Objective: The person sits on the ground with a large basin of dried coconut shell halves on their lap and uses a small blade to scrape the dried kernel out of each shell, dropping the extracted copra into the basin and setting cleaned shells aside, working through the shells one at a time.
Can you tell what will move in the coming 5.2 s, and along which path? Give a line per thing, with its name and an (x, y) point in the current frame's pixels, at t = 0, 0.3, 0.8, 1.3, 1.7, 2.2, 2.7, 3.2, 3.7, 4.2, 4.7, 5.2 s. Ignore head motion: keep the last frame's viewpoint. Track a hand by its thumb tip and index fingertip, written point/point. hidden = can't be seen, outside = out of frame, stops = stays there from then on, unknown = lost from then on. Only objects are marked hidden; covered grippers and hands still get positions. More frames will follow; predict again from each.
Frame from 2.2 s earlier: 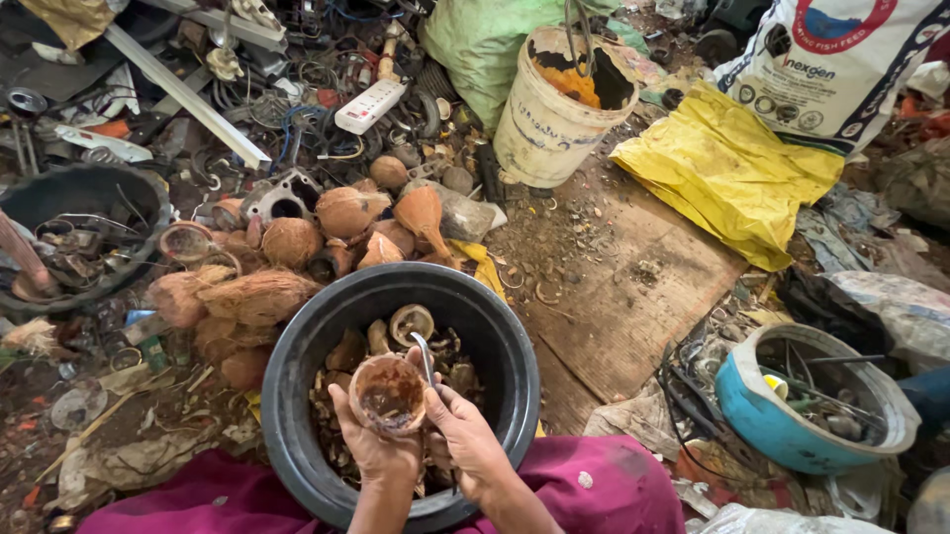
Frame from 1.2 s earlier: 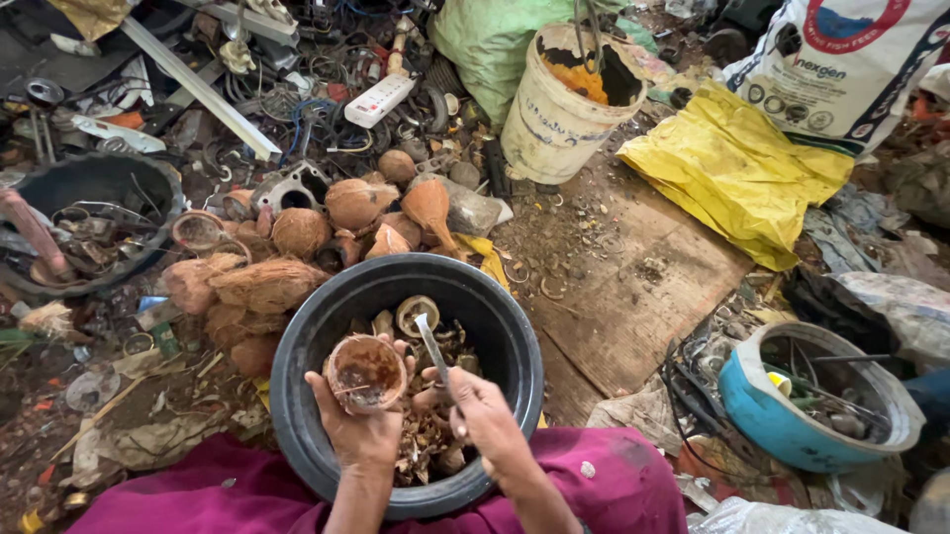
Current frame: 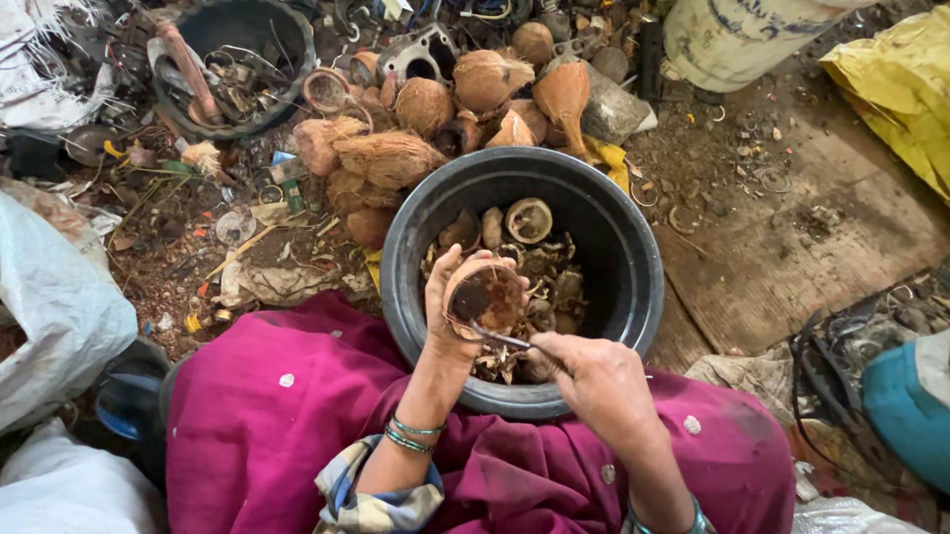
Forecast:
brown coconut shell half: (484, 298) (492, 308) (463, 285) (491, 277) (482, 293) (473, 303) (477, 305) (469, 295) (455, 281) stops
small curved metal blade: (517, 343) (510, 353) (488, 336) (520, 323) (494, 327) (488, 332) (488, 342) (477, 338) (482, 331) (504, 323) (498, 326) (491, 330)
left hand: (452, 249)/(484, 256) (465, 249)/(505, 266) (424, 247)/(463, 247) (467, 254)/(495, 233) (448, 241)/(499, 247) (433, 244)/(477, 256) (439, 243)/(484, 263) (428, 241)/(478, 254) (416, 245)/(458, 245) (432, 247)/(464, 252) (426, 243)/(464, 251) (426, 243)/(462, 252)
right hand: (531, 355)/(533, 337) (539, 365)/(536, 370) (508, 352)/(501, 350) (524, 326)/(530, 328) (502, 336)/(514, 340) (499, 344)/(503, 339) (510, 354)/(517, 357) (493, 353)/(494, 354) (485, 336)/(500, 344) (508, 329)/(517, 334) (513, 337)/(517, 334) (499, 337)/(524, 346)

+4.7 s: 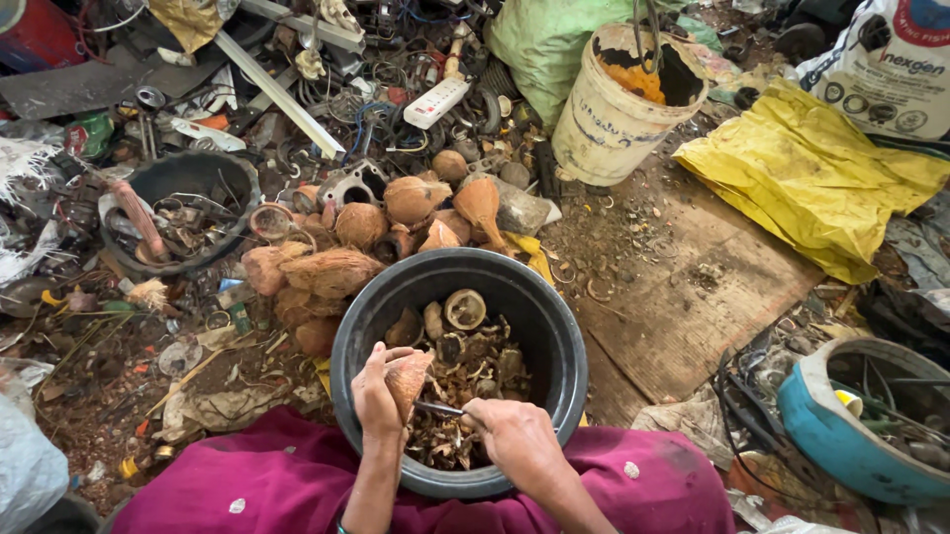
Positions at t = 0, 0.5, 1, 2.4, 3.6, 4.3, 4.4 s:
brown coconut shell half: (407, 380) (409, 382) (414, 384) (423, 403) (412, 373) (415, 388) (418, 389)
small curved metal blade: (451, 412) (444, 416) (439, 416) (452, 438) hidden (440, 426) (439, 421)
left hand: (374, 343)/(411, 346) (374, 344)/(410, 347) (379, 345)/(416, 349) (392, 343)/(433, 368) (379, 345)/(402, 346) (381, 338)/(425, 353) (385, 337)/(430, 354)
right hand: (466, 420)/(470, 417) (453, 422)/(478, 427) (444, 422)/(461, 428) (481, 454)/(475, 446) (428, 414)/(439, 424) (457, 436)/(460, 432) (463, 430)/(459, 426)

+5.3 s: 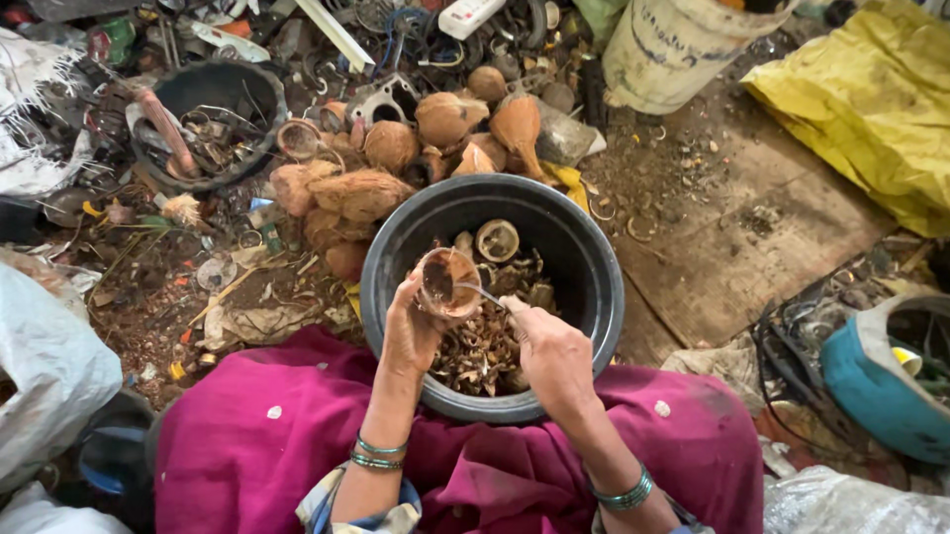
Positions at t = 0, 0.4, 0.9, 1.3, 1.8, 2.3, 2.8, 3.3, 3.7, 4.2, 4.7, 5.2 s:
brown coconut shell half: (448, 283) (471, 304) (452, 309) (467, 318) (474, 318) (455, 321) (432, 291) (449, 283) (445, 314) (445, 326) (438, 319) (460, 307)
small curved metal blade: (491, 298) (509, 295) (468, 334) (501, 307) (505, 338) (504, 325) (504, 313) (503, 300) (457, 352) (464, 359) (443, 355) (471, 334)
left hand: (415, 276)/(436, 257) (440, 290)/(467, 268) (421, 278)/(445, 278) (439, 288)/(469, 284) (449, 297)/(480, 291) (449, 293)/(457, 288) (444, 283)/(428, 277) (423, 271)/(439, 255) (356, 275)/(442, 270) (370, 271)/(441, 285) (360, 272)/(440, 282) (421, 275)/(459, 270)
right hand: (518, 326)/(506, 298) (524, 320)/(520, 292) (499, 361)/(481, 328) (514, 326)/(513, 304) (530, 365)/(515, 355) (478, 370)/(469, 350) (469, 348)/(458, 330) (520, 318)/(518, 299) (477, 370)/(475, 358) (486, 371)/(489, 371) (469, 374)/(463, 370) (481, 343)/(486, 344)

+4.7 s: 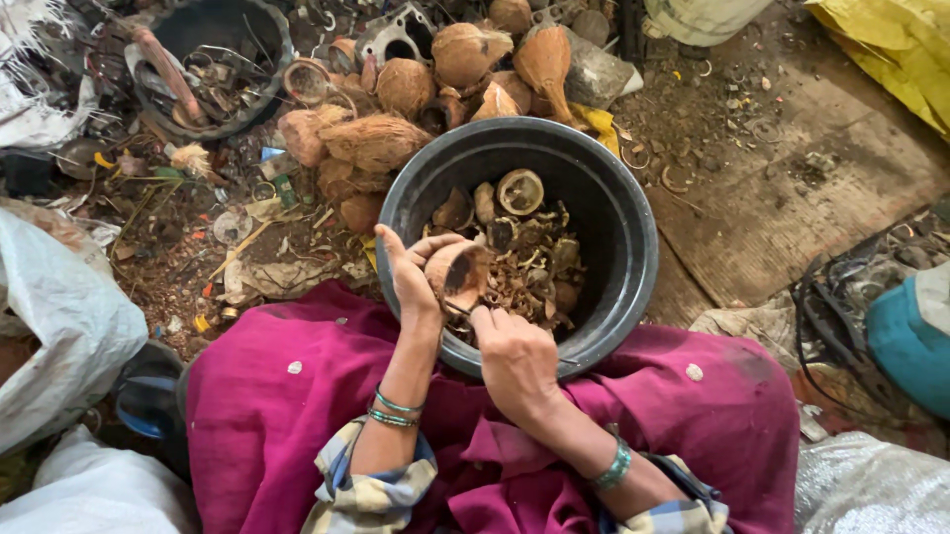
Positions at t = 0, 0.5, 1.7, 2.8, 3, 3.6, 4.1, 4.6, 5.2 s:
brown coconut shell half: (457, 274) (480, 263) (467, 277) (461, 274) (462, 273) (475, 289) (484, 280) (454, 273) (460, 301)
small curved metal blade: (463, 311) (492, 290) (469, 314) (469, 314) (469, 312) (488, 315) (502, 296) (500, 290) (478, 314)
left hand: (376, 226)/(459, 236) (439, 229)/(479, 224) (470, 242)/(476, 235) (470, 241)/(460, 238) (470, 243)/(459, 242) (427, 224)/(482, 232) (447, 226)/(500, 224) (389, 229)/(471, 223) (396, 239)/(466, 261)
right hand: (489, 331)/(484, 327) (502, 300)/(507, 300) (492, 328)/(487, 314) (493, 330)/(488, 324) (490, 328)/(486, 326) (518, 331)/(513, 329) (531, 308)/(517, 297) (517, 305)/(520, 295) (509, 328)/(502, 321)

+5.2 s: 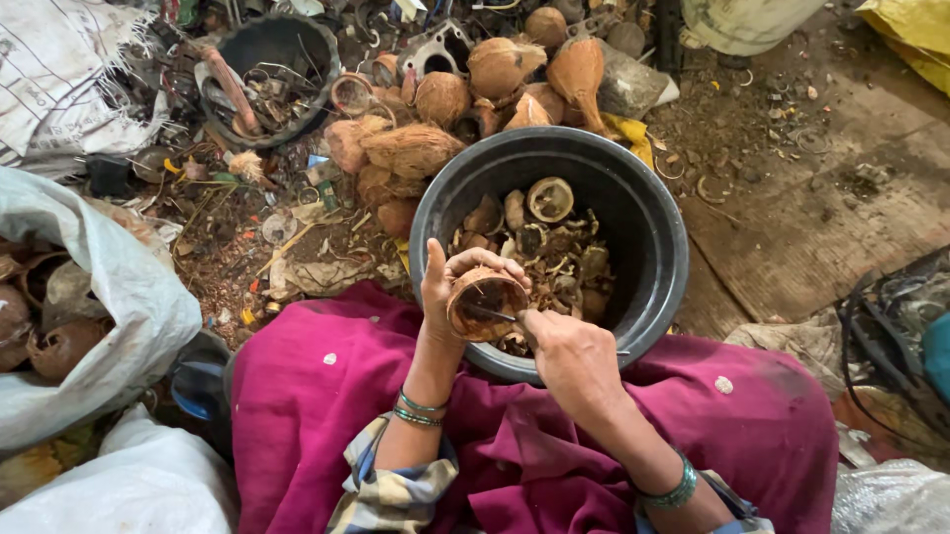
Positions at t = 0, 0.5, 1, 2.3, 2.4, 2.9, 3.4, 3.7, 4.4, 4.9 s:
brown coconut shell half: (487, 304) (486, 303) (484, 296) (477, 295) (478, 296) (481, 295) (478, 284) (490, 277) (481, 273) (480, 277)
small curved metal blade: (505, 317) (499, 334) (493, 335) (505, 325) (499, 334) (489, 336) (484, 324) (499, 314) (488, 311) (534, 294)
left hand: (428, 242)/(494, 265) (437, 234)/(490, 262) (437, 238)/(495, 260) (417, 224)/(481, 247) (420, 225)/(485, 252) (422, 231)/(487, 255) (415, 219)/(485, 242) (453, 232)/(493, 232) (466, 239)/(475, 232) (461, 241)/(480, 233)
right hand: (535, 332)/(528, 325) (531, 350)/(522, 349) (521, 362)/(517, 358) (526, 338)/(529, 336) (526, 346)/(522, 343) (514, 358)/(510, 352) (512, 340)/(508, 340) (528, 327)/(521, 325) (515, 330)/(509, 327) (547, 304)/(556, 311)

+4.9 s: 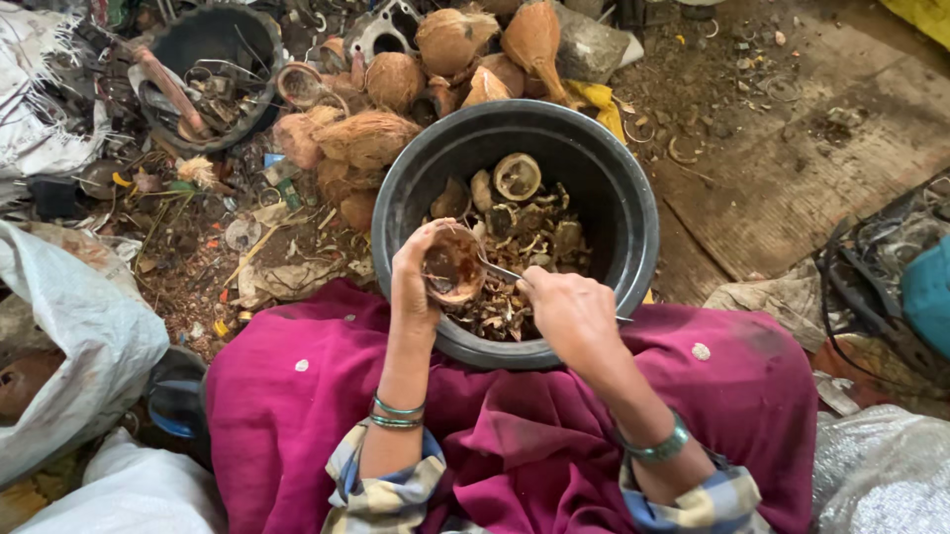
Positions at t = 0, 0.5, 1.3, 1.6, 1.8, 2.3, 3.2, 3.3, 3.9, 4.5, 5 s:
brown coconut shell half: (453, 264) (467, 291) (456, 256) (457, 258) (457, 262) (465, 266) (478, 308) (476, 304) (464, 268) (479, 303) (473, 294)
small curved metal blade: (509, 276) (479, 319) (467, 292) (467, 291) (469, 293) (491, 281) (486, 335) (480, 334) (470, 290) (497, 333) (470, 330)
left hand: (429, 229)/(449, 219) (449, 255)/(486, 248) (445, 224)/(446, 217) (444, 224)/(443, 219) (446, 225)/(443, 220) (460, 226)/(461, 219) (483, 283)/(504, 278) (485, 276)/(501, 273) (447, 230)/(456, 224) (476, 275)/(500, 270) (474, 262)/(490, 260)
right hand: (523, 285)/(533, 290) (510, 336)/(506, 333) (488, 304)/(486, 301) (477, 300)/(489, 303) (496, 309)/(493, 309) (515, 295)/(515, 295) (508, 355)/(509, 353) (502, 358)/(502, 352) (495, 311)/(490, 310) (527, 344)/(524, 346) (489, 353)/(492, 350)

